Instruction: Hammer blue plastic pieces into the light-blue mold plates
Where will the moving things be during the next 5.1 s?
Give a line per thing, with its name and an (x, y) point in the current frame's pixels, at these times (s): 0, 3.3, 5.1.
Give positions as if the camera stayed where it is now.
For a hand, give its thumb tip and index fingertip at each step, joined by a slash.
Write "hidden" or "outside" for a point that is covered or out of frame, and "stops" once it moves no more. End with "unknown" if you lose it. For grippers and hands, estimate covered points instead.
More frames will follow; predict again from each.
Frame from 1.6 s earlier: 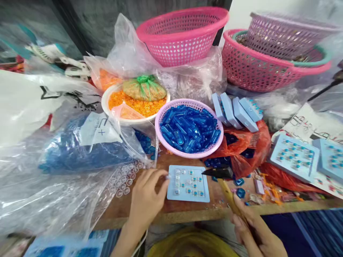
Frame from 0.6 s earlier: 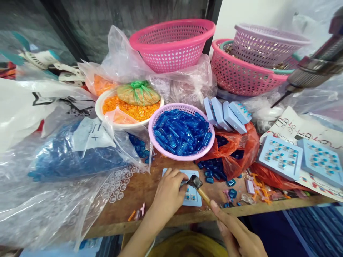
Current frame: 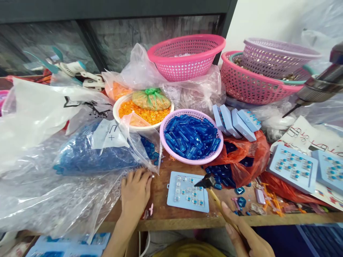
left hand: (148, 176)/(150, 174) (153, 181)/(157, 180) (191, 201)/(188, 196)

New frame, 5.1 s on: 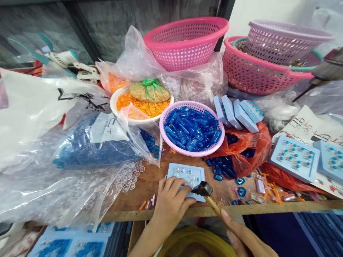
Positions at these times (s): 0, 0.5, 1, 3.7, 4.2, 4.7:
square blue plastic piece: hidden hidden hidden hidden (194, 185) (187, 189)
left hand: (191, 192)/(188, 187) (138, 189)/(139, 189) (146, 185)/(149, 178) (210, 186)/(220, 181) (191, 186)/(193, 180) (182, 188)/(187, 183)

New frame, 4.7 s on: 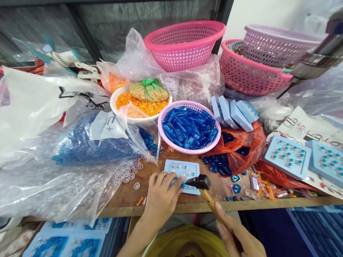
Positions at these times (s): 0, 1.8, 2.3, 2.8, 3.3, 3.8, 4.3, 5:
small hammer with wooden handle: hidden hidden hidden (218, 193) (207, 184) (208, 185) (215, 191) (209, 189)
oblong blue plastic piece: hidden hidden (151, 175) (183, 164) (181, 167) (182, 169) (186, 170) (186, 173)
left hand: (179, 184)/(183, 179) (152, 165)/(156, 166) (150, 177)/(151, 172) (182, 168)/(185, 163) (181, 171)/(186, 166) (183, 173)/(187, 168) stops

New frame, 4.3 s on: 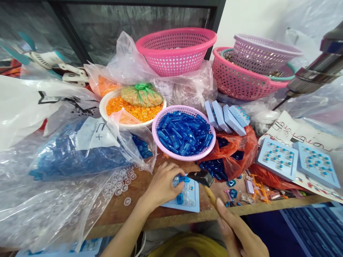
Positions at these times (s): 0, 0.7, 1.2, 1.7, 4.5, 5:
small hammer with wooden handle: (213, 200) (208, 198) (217, 194) (226, 198) hidden hidden
long blue plastic piece: hidden hidden hidden (178, 176) (174, 201) (174, 201)
left hand: (179, 182)/(184, 178) (180, 183)/(184, 178) (186, 154)/(181, 151) (178, 179)/(183, 166) (185, 136)/(186, 134) (187, 177)/(188, 181)
right hand: (220, 223)/(213, 201) (218, 222)/(211, 201) (221, 215)/(215, 195) (230, 219)/(228, 197) unknown

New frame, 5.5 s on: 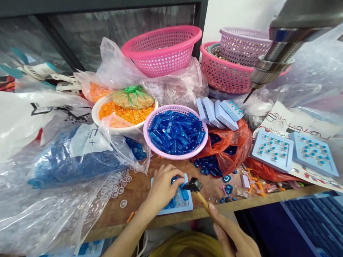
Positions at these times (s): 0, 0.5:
left hand: (181, 179)/(184, 180) (182, 199)/(184, 180)

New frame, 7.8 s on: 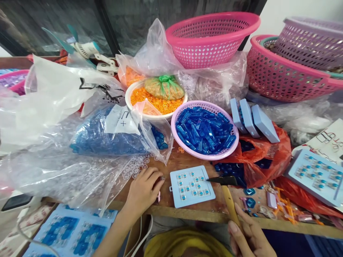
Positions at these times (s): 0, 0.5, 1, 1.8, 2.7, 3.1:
small hammer with wooden handle: hidden hidden (221, 203) (204, 191) (207, 192) (209, 193)
left hand: (160, 177)/(162, 176) (180, 176)/(181, 175) (181, 175)/(182, 174) (180, 177)/(183, 174) (145, 186)/(151, 181) (146, 179)/(149, 174)

